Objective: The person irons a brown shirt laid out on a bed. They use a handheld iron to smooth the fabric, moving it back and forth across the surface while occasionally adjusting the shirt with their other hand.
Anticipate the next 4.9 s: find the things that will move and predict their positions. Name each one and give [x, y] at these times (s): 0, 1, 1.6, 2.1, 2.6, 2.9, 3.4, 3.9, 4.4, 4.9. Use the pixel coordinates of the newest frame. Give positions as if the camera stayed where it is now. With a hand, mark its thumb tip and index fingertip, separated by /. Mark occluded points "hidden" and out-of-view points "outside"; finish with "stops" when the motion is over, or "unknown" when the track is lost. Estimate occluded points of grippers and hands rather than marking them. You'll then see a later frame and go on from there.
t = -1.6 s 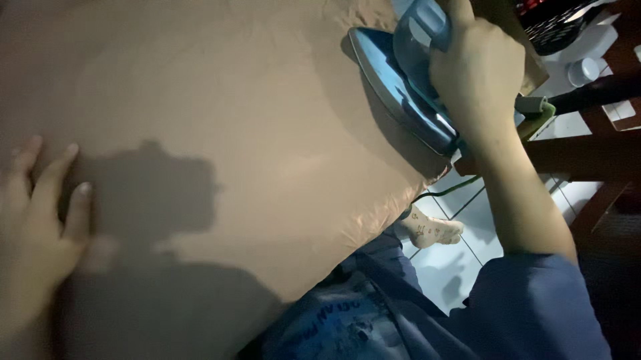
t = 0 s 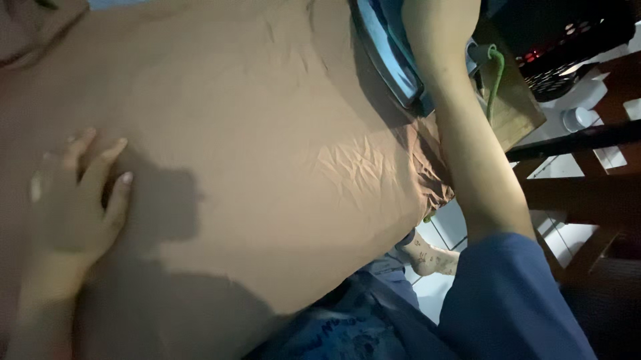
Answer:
blue iron with green cord: [403, 50] [302, 228] [281, 190] [214, 165] [165, 61] [137, 1] [207, 150] [120, 108] [78, 47] [158, 213]
left hand: [124, 180]/[114, 147] [134, 156]/[126, 122] [79, 111]/[73, 77] [75, 103]/[67, 68] [21, 96]/outside outside outside outside outside outside
right hand: outside/[422, 0] [307, 235]/[299, 230] [288, 194]/[280, 189] [218, 150]/[202, 135] [147, 24]/outside outside [206, 137]/[182, 119] [102, 84]/[69, 56] [45, 7]/outside [159, 198]/[139, 175]

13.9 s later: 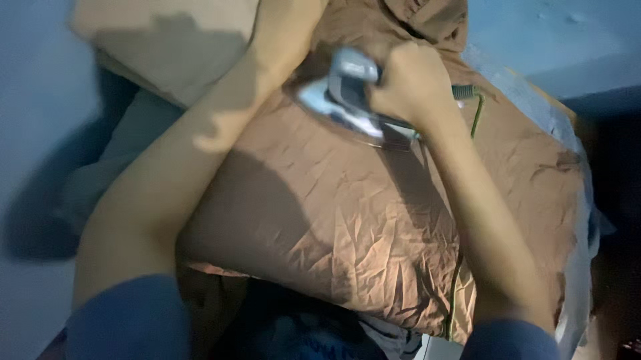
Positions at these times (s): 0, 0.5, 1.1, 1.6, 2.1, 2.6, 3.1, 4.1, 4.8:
blue iron with green cord: [363, 103] [419, 218] [406, 200] [420, 53] [402, 17] [391, 15] [416, 27] [569, 129] [457, 69]
right hand: [372, 84]/[366, 58] [440, 240]/[417, 207] [420, 204]/[423, 180] [436, 20]/outside outside outside outside [594, 110]/[604, 87] [473, 49]/[468, 20]

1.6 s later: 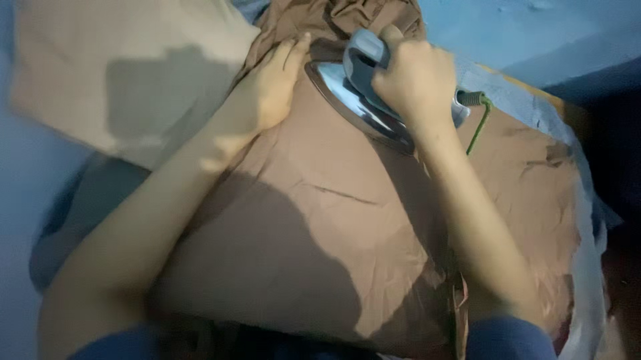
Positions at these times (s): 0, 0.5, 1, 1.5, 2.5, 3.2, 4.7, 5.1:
blue iron with green cord: [377, 95] [356, 61] [344, 61] [372, 68] [537, 147] [416, 104] [504, 166] [376, 130]
left hand: [289, 78]/[304, 37] [234, 30]/outside [253, 25]/[264, 8] [255, 38]/[252, 35] [265, 60]/[263, 56] [261, 51]/[259, 47] [263, 65]/[262, 58] [262, 63]/[258, 58]
right hand: [386, 63]/[387, 41] [366, 28]/outside [353, 31]/[349, 5] [386, 35]/[389, 23] [557, 128]/[562, 105] [428, 84]/[419, 58] [519, 156]/[513, 121] [383, 120]/[373, 96]

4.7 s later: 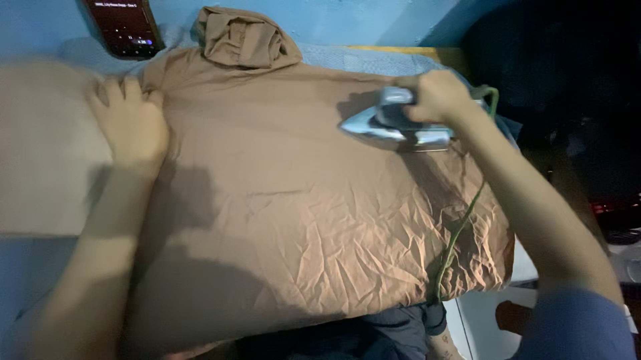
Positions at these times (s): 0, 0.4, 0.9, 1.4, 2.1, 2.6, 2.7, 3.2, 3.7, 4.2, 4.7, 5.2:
blue iron with green cord: [403, 122] [277, 135] [262, 131] [425, 117] [461, 106] [475, 113] [473, 117] [484, 139] [397, 212] [407, 136] [431, 185] [417, 149]
left hand: [150, 114]/[148, 108] [148, 113]/[144, 109] [148, 112]/[144, 111] [151, 128]/[149, 117] [152, 134]/[149, 125] [146, 146]/[148, 132] [151, 146]/[149, 131] [147, 150]/[151, 137] [155, 145]/[157, 132] [137, 142]/[141, 129] [131, 138]/[133, 125] [142, 140]/[136, 126]
right hand: [410, 109]/[394, 82] [279, 123]/[261, 105] [254, 108]/[243, 93] [435, 97]/[427, 74] [478, 76]/[482, 62] [494, 77]/[503, 65] [492, 80]/[500, 71] [500, 113]/[505, 89] [398, 201]/[391, 186] [413, 114]/[413, 101] [446, 180]/[430, 156] [425, 135]/[419, 115]

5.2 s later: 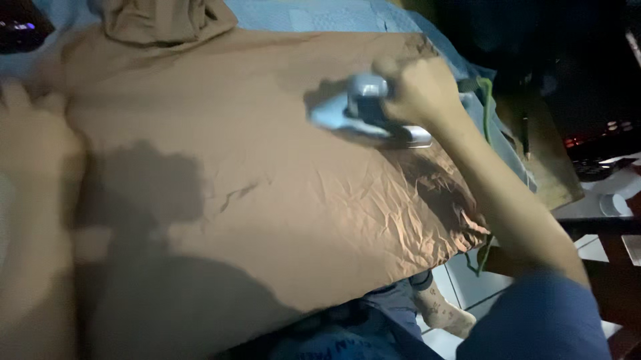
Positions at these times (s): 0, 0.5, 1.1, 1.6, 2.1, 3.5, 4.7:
blue iron with green cord: [376, 113] [331, 99] [251, 76] [159, 71] [127, 68] [160, 143] [169, 137]
left hand: [65, 133]/[53, 117] [59, 122]/[49, 108] [46, 103]/[42, 78] outside [16, 74]/[15, 62] [27, 79]/[22, 67] [49, 78]/[52, 65]
right hand: [382, 97]/[374, 76] [333, 75]/[331, 60] [247, 51]/[229, 26] [145, 41]/[129, 15] [106, 31]/[97, 9] [139, 117]/[127, 89] [154, 117]/[155, 102]

